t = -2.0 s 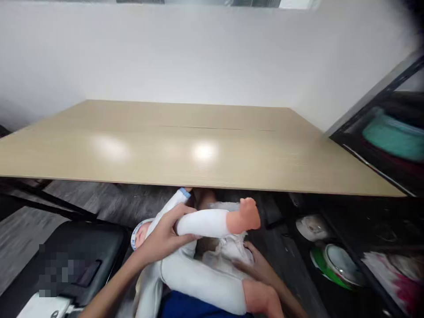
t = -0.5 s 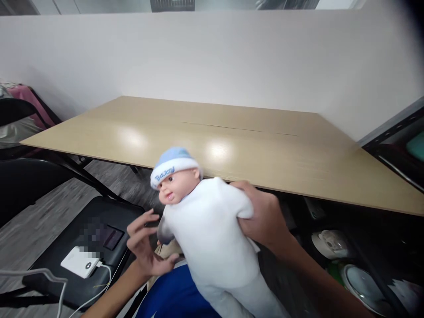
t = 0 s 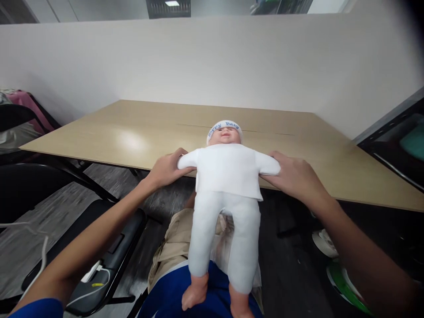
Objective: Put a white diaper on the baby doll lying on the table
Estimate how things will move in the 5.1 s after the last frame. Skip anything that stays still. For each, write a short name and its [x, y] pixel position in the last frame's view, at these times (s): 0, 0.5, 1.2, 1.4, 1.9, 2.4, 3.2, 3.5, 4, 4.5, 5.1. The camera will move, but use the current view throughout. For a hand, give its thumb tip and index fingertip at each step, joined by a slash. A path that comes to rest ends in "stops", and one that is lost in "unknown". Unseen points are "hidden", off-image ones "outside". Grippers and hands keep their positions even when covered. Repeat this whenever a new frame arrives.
baby doll in white outfit: [227, 193] [228, 172] [228, 141] [228, 133] [228, 126] [226, 120] stops
white diaper: [227, 246] [227, 246] [227, 246] [227, 246] [227, 246] [227, 246] [231, 228] stops
left hand: [196, 168]/[189, 158] [202, 157]/[196, 150] [208, 131]/[199, 130] [210, 124]/[201, 124] [207, 123]/[202, 117] [200, 133]/[195, 125] [110, 242]/[93, 242] [110, 242]/[95, 242] [108, 237]/[91, 241] [102, 232]/[86, 238] [118, 234]/[95, 240]
right hand: [261, 170]/[266, 165] [258, 164]/[262, 161] [249, 136]/[252, 134] [247, 129]/[251, 128] [244, 125]/[251, 120] [253, 129]/[255, 124] [229, 247]/[227, 236] [227, 243]/[226, 232] [228, 237]/[228, 226] [225, 234]/[225, 223] [226, 230]/[226, 222]

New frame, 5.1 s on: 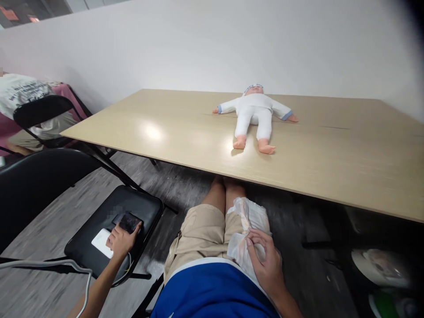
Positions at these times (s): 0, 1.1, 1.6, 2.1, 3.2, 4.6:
white diaper: [250, 231] [249, 241] [249, 235] [276, 209] [257, 196] [253, 185]
left hand: [138, 221]/[118, 223] [231, 222]/[229, 224] unknown
right hand: [249, 239]/[250, 229] [270, 238]/[267, 242] [261, 227]/[259, 225] [302, 215]/[293, 196] [246, 163]/[251, 150] [241, 168]/[245, 154]

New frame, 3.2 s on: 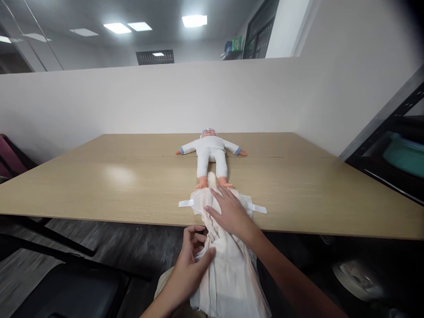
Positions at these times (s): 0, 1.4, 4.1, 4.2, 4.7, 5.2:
white diaper: [225, 243] [220, 226] [211, 169] stops
left hand: [214, 245]/[204, 231] [202, 181]/[227, 178] [204, 165]/[208, 160] [198, 170]/[203, 165] [187, 178]/[202, 171] [186, 175]/[203, 173]
right hand: [207, 206]/[210, 191] [204, 213]/[206, 195] [228, 164]/[221, 158] [232, 169]/[223, 165] [235, 176]/[223, 172] [234, 169]/[222, 169]

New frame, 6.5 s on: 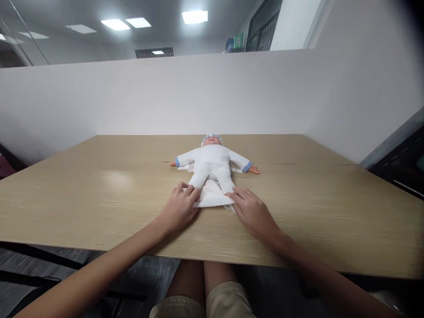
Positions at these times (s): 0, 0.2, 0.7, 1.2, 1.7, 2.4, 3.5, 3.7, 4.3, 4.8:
white diaper: [213, 194] [214, 191] [214, 176] [211, 163] [211, 171] [210, 174] [212, 179] stops
left hand: [195, 204]/[198, 201] [194, 198]/[198, 195] [200, 164]/[201, 166] [204, 144]/[198, 149] [203, 152]/[201, 157] [199, 157]/[197, 162] [230, 173]/[228, 165] [231, 175]/[230, 166] [232, 178]/[230, 163] [231, 178]/[230, 160]
right hand: [234, 199]/[225, 196] [236, 197]/[229, 195] [231, 167]/[227, 169] [221, 146]/[220, 150] [220, 155]/[217, 158] [228, 162]/[225, 155] [241, 174]/[247, 181] [243, 168]/[248, 177] [238, 162]/[244, 171] [226, 157]/[232, 165]

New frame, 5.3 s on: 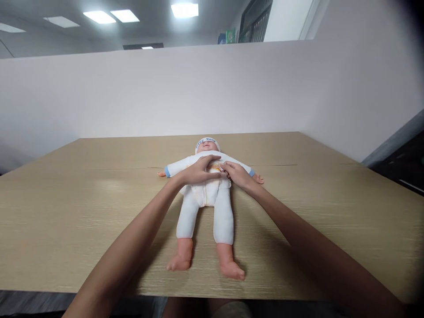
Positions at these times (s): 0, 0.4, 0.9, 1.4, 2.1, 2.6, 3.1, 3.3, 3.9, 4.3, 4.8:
left hand: [225, 175]/[223, 158] [219, 173]/[222, 158] [211, 166]/[215, 153] [183, 181]/[181, 177] [175, 175]/[172, 182] [180, 163]/[175, 174] [195, 158]/[190, 169] [194, 157]/[192, 168] [196, 162]/[190, 169] [197, 191]/[197, 195] [205, 204]/[194, 204]
right hand: [220, 163]/[225, 172] [218, 165]/[220, 170] [226, 180]/[216, 167] [225, 177]/[215, 166] [189, 164]/[186, 159] [185, 177]/[191, 185] [197, 157]/[205, 168] [193, 160]/[204, 169] [200, 162]/[204, 162] [209, 196]/[207, 196] [214, 205]/[217, 207]

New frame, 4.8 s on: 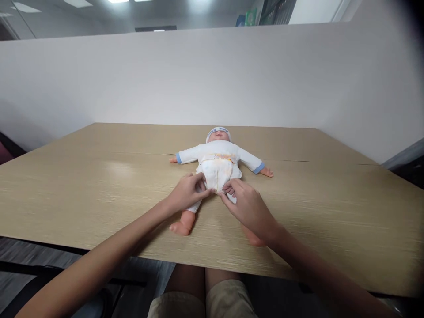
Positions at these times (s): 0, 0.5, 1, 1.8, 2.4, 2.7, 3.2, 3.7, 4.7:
left hand: [215, 190]/[204, 189] [213, 188]/[206, 191] [212, 189]/[204, 185] [215, 188]/[214, 183] [215, 187]/[214, 182] [214, 183]/[214, 180] [211, 182]/[210, 180] [221, 166]/[217, 158] [231, 170]/[229, 157]
right hand: [223, 192]/[226, 193] [222, 201]/[219, 193] [223, 194]/[224, 187] [221, 201]/[222, 191] [228, 190]/[234, 186] [224, 189]/[227, 190] [234, 185]/[234, 184] [225, 156]/[237, 165] [229, 156]/[229, 161]

